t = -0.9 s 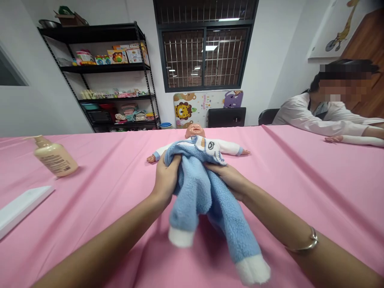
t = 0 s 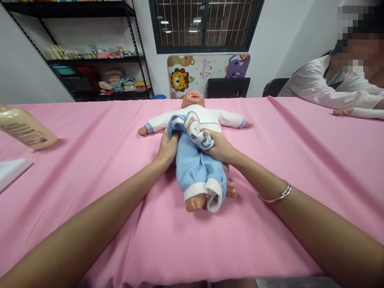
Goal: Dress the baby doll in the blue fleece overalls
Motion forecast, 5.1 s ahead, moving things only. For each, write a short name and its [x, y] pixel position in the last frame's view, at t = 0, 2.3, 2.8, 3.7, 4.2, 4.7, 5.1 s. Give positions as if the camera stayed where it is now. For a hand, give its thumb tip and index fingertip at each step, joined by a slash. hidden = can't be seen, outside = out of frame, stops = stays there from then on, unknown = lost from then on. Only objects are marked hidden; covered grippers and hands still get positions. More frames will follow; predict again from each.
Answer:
blue fleece overalls: [197, 162] [199, 176] [201, 175] [200, 182] [196, 173] [205, 162] [205, 163]
baby doll: [199, 128] [195, 134] [194, 133] [192, 130] [191, 132] [194, 133] [194, 133]
left hand: [179, 130]/[181, 128] [200, 154]/[202, 161] [210, 158]/[197, 136] [199, 154]/[205, 156] [198, 123]/[199, 116] [209, 141]/[208, 133] [203, 133]/[197, 126]
right hand: [199, 146]/[192, 137] [207, 138]/[205, 140] unknown

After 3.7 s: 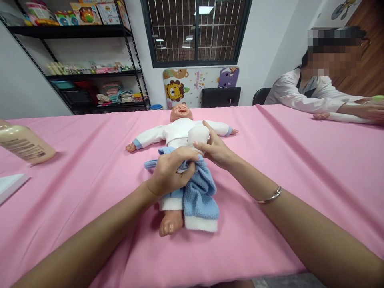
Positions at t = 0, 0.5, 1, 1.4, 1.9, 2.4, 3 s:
blue fleece overalls: [193, 188] [192, 180] [200, 169] [200, 171] [199, 162] [196, 161] [192, 162]
left hand: [192, 162]/[197, 164] [191, 134]/[192, 127] [202, 149]/[201, 142] [197, 142]/[191, 136] [172, 147]/[170, 151] [166, 144]/[166, 143] [239, 223]/[248, 225]
right hand: [192, 144]/[204, 122] [202, 151]/[195, 146] [206, 143]/[205, 137] [203, 149]/[203, 144] [210, 139]/[208, 137] [202, 143]/[199, 139] [199, 145]/[196, 137]

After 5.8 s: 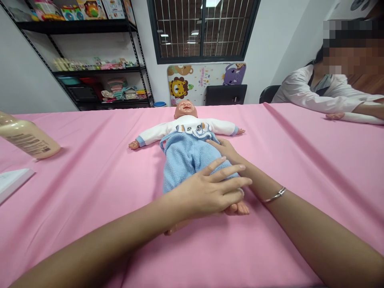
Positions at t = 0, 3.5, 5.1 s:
blue fleece overalls: [193, 158] [202, 175] [199, 175]
baby doll: [192, 144] [198, 158] [195, 156]
left hand: [235, 199]/[236, 196] [162, 138]/[161, 143] [167, 137]/[165, 126]

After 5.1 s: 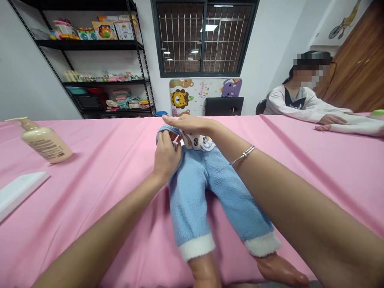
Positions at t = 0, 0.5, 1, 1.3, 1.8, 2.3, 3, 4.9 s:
blue fleece overalls: [206, 178] [198, 180] [203, 181] [206, 181] [199, 180] [202, 182] [206, 186] [203, 183]
left hand: [176, 144]/[175, 134] [178, 143]/[170, 128] [140, 146]/[136, 143] [139, 150]/[134, 141] [174, 144]/[169, 152] unknown
right hand: [161, 124]/[170, 138] [163, 116]/[167, 123] [175, 128]/[180, 136] [203, 122]/[207, 128] [219, 155]/[218, 151] [233, 149]/[234, 145] [234, 134]/[234, 129] [219, 138]/[214, 148]

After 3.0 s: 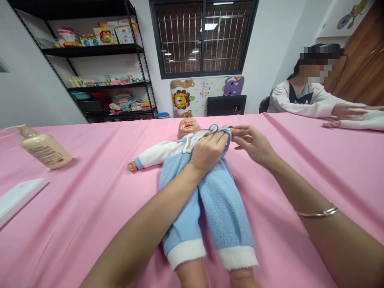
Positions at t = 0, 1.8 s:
left hand: [224, 140]/[227, 133] [209, 133]/[206, 126]
right hand: [233, 136]/[234, 130] [218, 139]/[213, 151]

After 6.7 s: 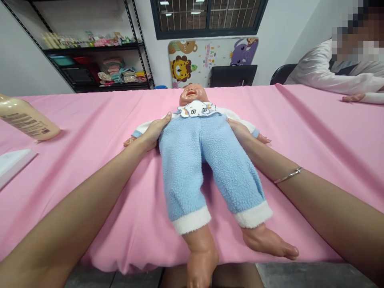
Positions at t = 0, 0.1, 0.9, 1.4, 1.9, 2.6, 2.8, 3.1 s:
left hand: [172, 113]/[177, 122] [171, 113]/[173, 123] [173, 134]/[160, 139] [169, 129]/[161, 137] [166, 126]/[167, 121] [167, 125]/[166, 128] stops

